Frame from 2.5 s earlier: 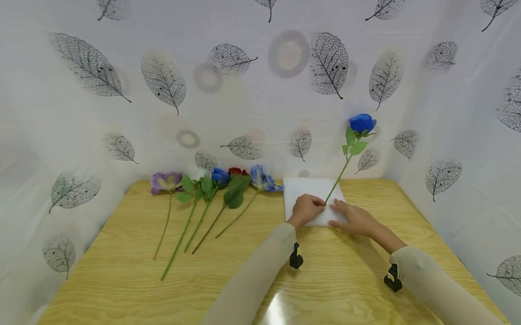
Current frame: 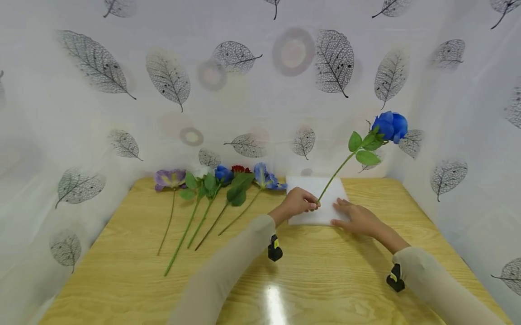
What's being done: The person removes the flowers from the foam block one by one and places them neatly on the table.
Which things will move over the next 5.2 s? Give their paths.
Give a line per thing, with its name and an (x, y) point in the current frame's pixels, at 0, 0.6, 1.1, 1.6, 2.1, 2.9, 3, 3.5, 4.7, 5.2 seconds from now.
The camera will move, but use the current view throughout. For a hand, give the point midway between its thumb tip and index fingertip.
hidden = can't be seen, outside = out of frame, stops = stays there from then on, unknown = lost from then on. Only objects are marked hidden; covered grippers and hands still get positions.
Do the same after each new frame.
blue rose with long stem: (357, 152) (329, 148) (295, 154) (284, 169) (281, 186) (268, 192) (267, 194) (259, 191) (268, 197) (270, 197)
left hand: (319, 206) (295, 206) (263, 210) (247, 219) (241, 227) (231, 233) (231, 233) (224, 231) (236, 238) (240, 240)

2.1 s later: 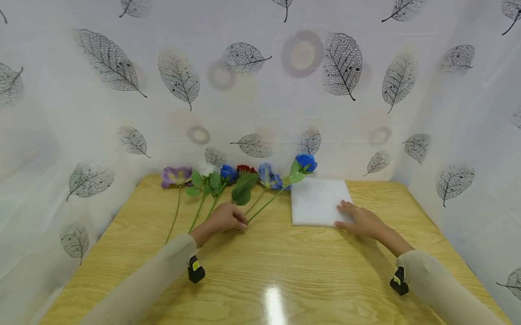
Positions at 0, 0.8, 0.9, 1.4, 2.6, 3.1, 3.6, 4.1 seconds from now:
blue rose with long stem: (286, 186) (273, 192) (273, 194) (264, 190) (273, 196) (275, 197) (275, 197) hidden
left hand: (246, 226) (236, 231) (236, 231) (229, 229) (240, 236) (245, 238) (246, 239) unknown

